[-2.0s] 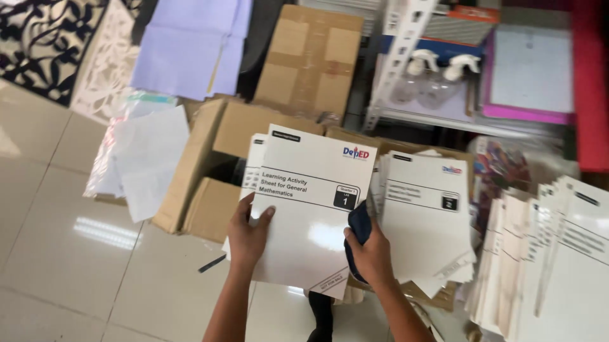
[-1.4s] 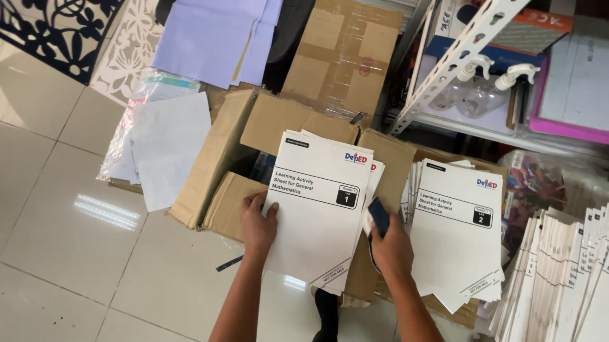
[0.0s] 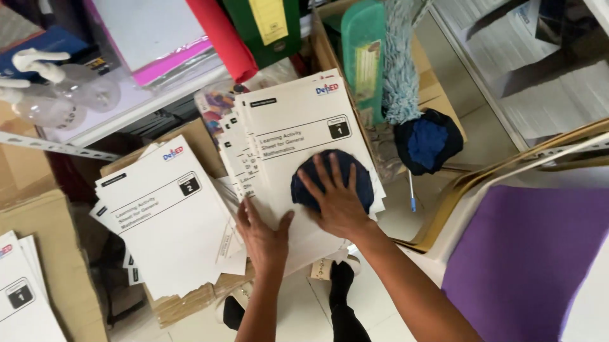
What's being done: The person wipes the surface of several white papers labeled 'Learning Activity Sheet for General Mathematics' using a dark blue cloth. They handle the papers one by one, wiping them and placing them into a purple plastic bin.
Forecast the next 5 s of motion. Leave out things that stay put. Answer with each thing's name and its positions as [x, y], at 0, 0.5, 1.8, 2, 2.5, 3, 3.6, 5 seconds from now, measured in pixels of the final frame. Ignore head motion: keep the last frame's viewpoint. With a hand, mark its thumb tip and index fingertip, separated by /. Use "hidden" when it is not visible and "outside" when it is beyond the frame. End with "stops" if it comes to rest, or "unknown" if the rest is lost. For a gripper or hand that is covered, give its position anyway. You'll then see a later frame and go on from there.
dark blue round cloth: [331, 182] [339, 171] [282, 179] [304, 119] [340, 215] [321, 130] [357, 237] [327, 153]
white mathematics activity booklet: [306, 166] [304, 167] [324, 171] [320, 174] [315, 179] [303, 180] [310, 180] [291, 200]
left hand: [292, 215]/[247, 194] [285, 216]/[267, 206] [272, 236]/[263, 218] [270, 230]/[261, 213] [269, 229]/[262, 213] [274, 231]/[266, 215] [253, 230]/[268, 219] [254, 242]/[262, 244]
right hand: [310, 205]/[302, 167] [311, 170]/[325, 139] [266, 204]/[243, 177] [270, 133]/[266, 103] [309, 226]/[303, 193] [287, 134]/[296, 101] [344, 255]/[328, 229] [296, 153]/[309, 123]

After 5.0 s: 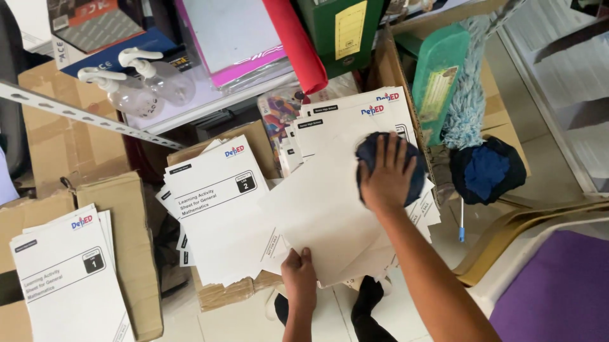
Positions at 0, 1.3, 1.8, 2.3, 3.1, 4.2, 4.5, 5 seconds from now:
dark blue round cloth: [390, 170] [377, 228] [369, 199] [225, 245] [94, 294] [388, 205] [397, 190] [394, 189]
white mathematics activity booklet: [338, 209] [343, 193] [282, 169] [149, 246] [45, 287] [64, 276] stops
white mathematics activity booklet: [347, 122] [347, 122] [347, 122] [347, 122] [347, 122] [347, 122] [347, 122] [367, 165]
left hand: [307, 248]/[313, 250] [287, 215]/[296, 216] [266, 220]/[256, 201] [125, 287]/[99, 274] outside [283, 244]/[271, 224] [345, 232]/[320, 213] [346, 227]/[326, 208]
right hand: [358, 167]/[375, 139] [363, 261]/[346, 224] [354, 200]/[364, 166] [208, 249]/[214, 218] [79, 295]/[94, 277] [383, 195]/[402, 173] [372, 186]/[392, 157] [369, 185]/[384, 158]

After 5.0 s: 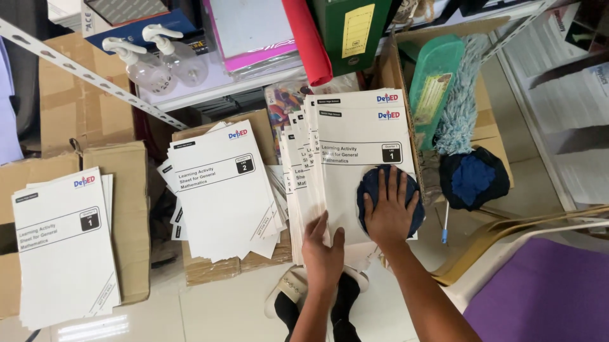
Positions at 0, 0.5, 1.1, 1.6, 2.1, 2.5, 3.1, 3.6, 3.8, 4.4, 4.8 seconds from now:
dark blue round cloth: [390, 201] [343, 218] [345, 140] [382, 138] [342, 214] [389, 237] [370, 273] [432, 226] [336, 233] [390, 185] [310, 186]
white mathematics activity booklet: [366, 176] [368, 180] [365, 180] [359, 185] [359, 185] [356, 192] [345, 205] [324, 216] [344, 209] [336, 204] [343, 201]
left hand: [340, 232]/[323, 212] [329, 252]/[323, 224] [329, 245]/[319, 219] [317, 231]/[307, 214] [312, 233]/[303, 214] [317, 231]/[306, 215] [307, 251]/[312, 233] [294, 232]/[288, 226] [295, 232]/[289, 225] [297, 214]/[287, 206] [294, 215]/[289, 197]
right hand: [366, 195]/[383, 171] [323, 227]/[319, 200] [319, 141]/[326, 117] [350, 146]/[355, 121] [321, 214]/[327, 189] [364, 233]/[378, 211] [371, 278]/[374, 257] [433, 222]/[445, 204] [323, 236]/[329, 206] [363, 180]/[378, 156] [288, 194]/[291, 166]

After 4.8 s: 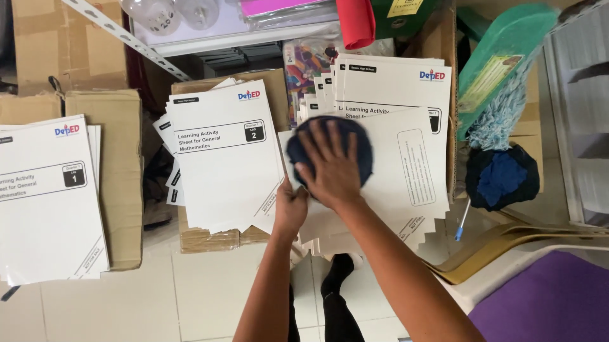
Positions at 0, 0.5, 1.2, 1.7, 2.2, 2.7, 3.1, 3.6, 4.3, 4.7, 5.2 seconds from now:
dark blue round cloth: [329, 155] [411, 144] [408, 200] [432, 182] [206, 231] [123, 233] [150, 212] [273, 195] [422, 165] [373, 185] [386, 99]
white mathematics activity booklet: [364, 176] [359, 185] [346, 183] [278, 198] [150, 208] [53, 211] [74, 207] [56, 203] stops
white mathematics activity booklet: [395, 90] [395, 90] [395, 90] [395, 90] [395, 90] [395, 90] [395, 90] [395, 90] [395, 90] [395, 149] [394, 149]
left hand: [307, 185]/[303, 165] [293, 185]/[301, 186] [277, 185]/[291, 177] [192, 227]/[223, 213] outside/[7, 200] outside [12, 224]/outside [210, 183]/[199, 158] [358, 185]/[342, 167] [343, 214]/[333, 180] [348, 212]/[335, 175]
right hand: [304, 162]/[311, 130] [377, 134]/[401, 108] [374, 210]/[384, 180] [422, 193]/[431, 177] [198, 226]/[191, 210] [101, 217]/[121, 209] [149, 194]/[155, 184] [331, 176]/[316, 152] [389, 168]/[412, 148] [345, 202]/[349, 169] [349, 107]/[355, 76]

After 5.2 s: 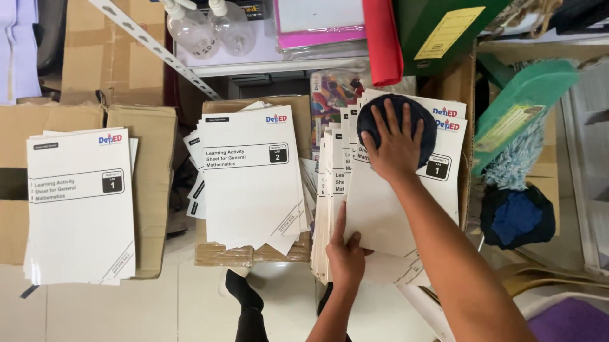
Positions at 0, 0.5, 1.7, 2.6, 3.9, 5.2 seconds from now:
dark blue round cloth: [397, 132] [429, 135] [371, 259] [344, 238] [443, 241] [152, 227]
white mathematics activity booklet: [402, 181] [400, 180] [396, 211] [389, 208] [375, 215] [80, 215]
left hand: [354, 238]/[344, 201] [353, 238]/[344, 202] [328, 229]/[345, 218] [324, 230]/[317, 232] [319, 227]/[314, 224] outside/[26, 178]
right hand: [361, 137]/[369, 109] [393, 135]/[409, 109] [349, 288]/[352, 250] [338, 242]/[340, 216] [430, 243]/[443, 226] [110, 211]/[127, 208]

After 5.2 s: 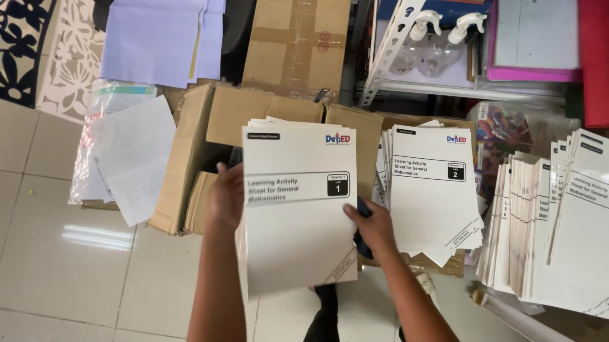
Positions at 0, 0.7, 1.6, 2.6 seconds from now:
dark blue round cloth: [364, 228] [440, 206] [440, 206] hidden
stack of white mathematics booklets: hidden [310, 208] outside outside
left hand: [227, 165]/[253, 164] [296, 195]/[287, 178] outside outside
right hand: [346, 208]/[350, 206] [348, 229]/[363, 207] outside outside

